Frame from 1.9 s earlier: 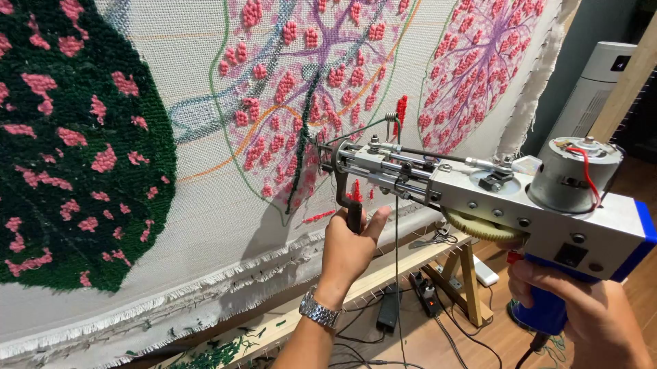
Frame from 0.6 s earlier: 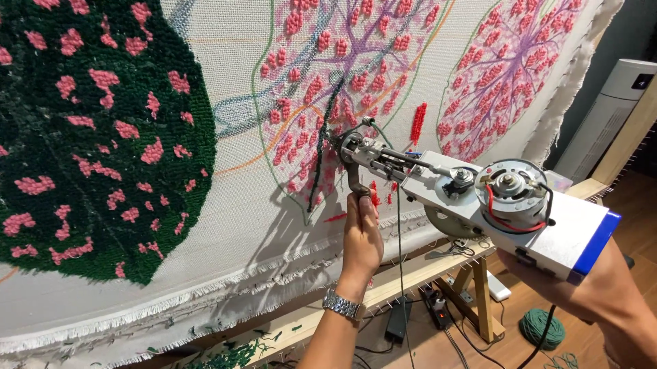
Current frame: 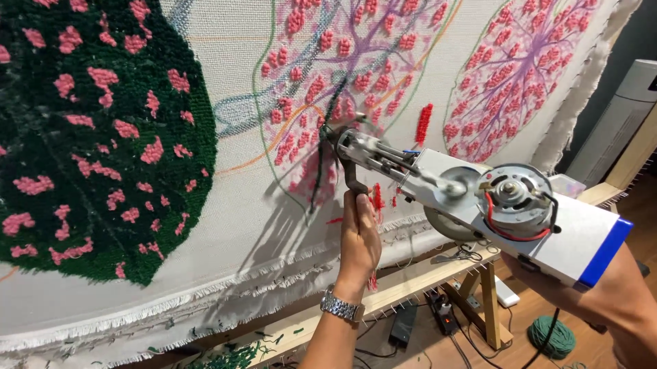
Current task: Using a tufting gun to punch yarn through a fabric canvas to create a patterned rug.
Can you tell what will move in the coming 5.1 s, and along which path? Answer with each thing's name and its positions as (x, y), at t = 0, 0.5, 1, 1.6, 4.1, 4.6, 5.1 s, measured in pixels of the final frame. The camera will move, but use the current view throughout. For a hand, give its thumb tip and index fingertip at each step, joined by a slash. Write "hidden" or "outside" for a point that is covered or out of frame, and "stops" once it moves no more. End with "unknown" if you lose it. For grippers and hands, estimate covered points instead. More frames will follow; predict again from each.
silver and blue tufting gun: (474, 205) (509, 204) (570, 201) (562, 193) hidden hidden (569, 205)
left hand: (362, 199)/(366, 191) (382, 203)/(390, 197) (413, 204)/(402, 197) (337, 147)/(328, 139) (338, 141)/(334, 136) (328, 147)/(326, 139) (330, 137)/(326, 134)

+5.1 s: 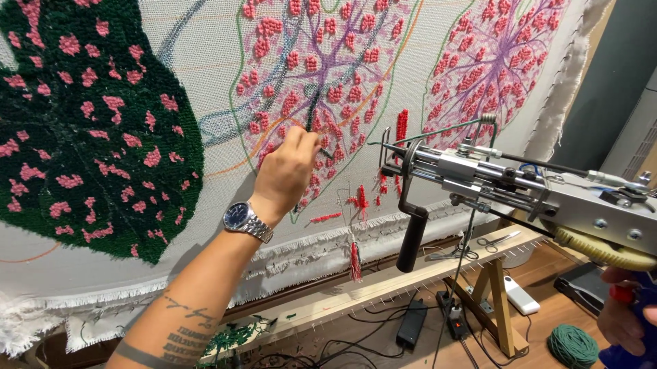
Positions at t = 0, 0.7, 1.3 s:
silver and blue tufting gun: (575, 208) (540, 213) (503, 213)
left hand: (315, 147)/(313, 145) (383, 230)/(379, 208) (406, 233)/(407, 223)
right hand: (654, 293)/(601, 273) (593, 294)/(565, 297) (561, 286)/(529, 267)

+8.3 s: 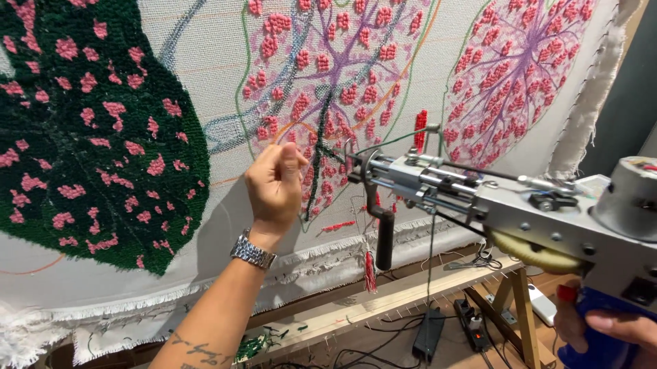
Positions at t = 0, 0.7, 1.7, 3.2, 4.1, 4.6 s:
silver and blue tufting gun: (518, 219) (513, 228) (523, 227) (445, 220) (462, 214) (494, 210)
left hand: (297, 147)/(300, 158) (398, 242)/(418, 220) (405, 249)/(431, 254) (366, 197)/(372, 201) (372, 195)/(384, 198) (400, 215)/(412, 213)
right hand: (598, 316)/(571, 293) (590, 314)/(550, 289) (592, 310)/(543, 284) (478, 305)/(470, 266) (506, 297)/(501, 260) (563, 308)/(535, 274)

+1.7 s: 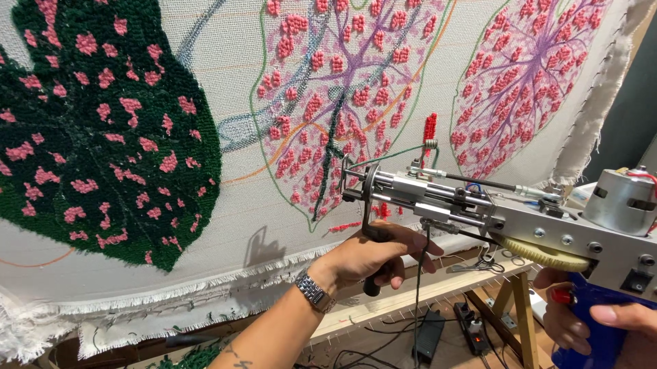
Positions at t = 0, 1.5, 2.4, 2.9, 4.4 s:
silver and blue tufting gun: (529, 228) (450, 219) (467, 214) (499, 210) (494, 213)
left hand: (411, 248)/(436, 253) (370, 195)/(376, 199) (378, 194)/(389, 196) (406, 214)/(417, 212) (414, 233)/(418, 239)
right hand: (594, 311)/(545, 285) (482, 305)/(474, 265) (509, 297)/(505, 260) (565, 309)/(537, 275) (559, 304)/(536, 273)

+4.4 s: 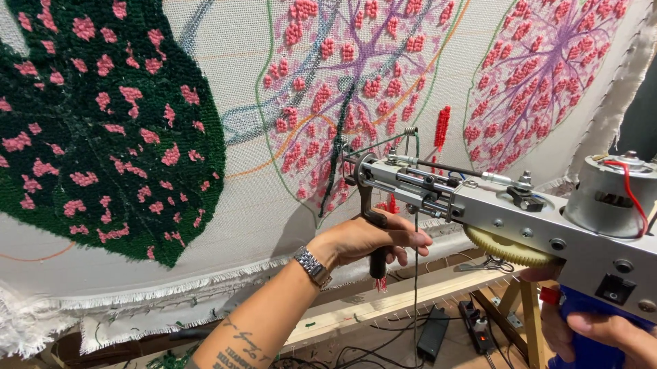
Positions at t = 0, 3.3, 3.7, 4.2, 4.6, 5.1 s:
silver and blue tufting gun: (505, 217) (572, 185) (574, 183) (571, 188) (575, 189) (584, 185)
left hand: (421, 239)/(425, 245) (323, 133)/(318, 133) (328, 134)/(324, 132) (303, 126)/(306, 128) (326, 157)/(329, 132) (363, 197)/(352, 145)
right hand: (573, 314)/(548, 281) (637, 305)/(597, 254) (641, 293)/(592, 254) (643, 286)/(589, 260) (646, 286)/(594, 264) (633, 295)/(611, 326)

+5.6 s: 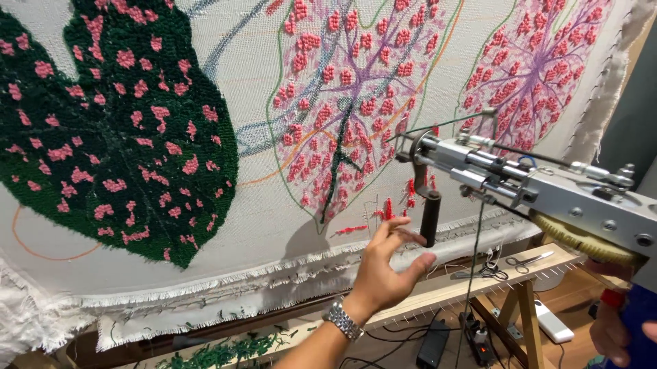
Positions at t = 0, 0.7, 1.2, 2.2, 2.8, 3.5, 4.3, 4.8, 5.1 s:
silver and blue tufting gun: (548, 211) (497, 240) (500, 252) (439, 278) (425, 270) (411, 258) (433, 268) (425, 263) (408, 255)
left hand: (432, 264)/(423, 251) (385, 253)/(402, 250) (383, 277)/(391, 285) (339, 262)/(346, 263) (325, 254)/(331, 252) (320, 244)/(331, 247) (314, 256)/(321, 258) (313, 255)/(320, 260) (313, 250)/(318, 255)

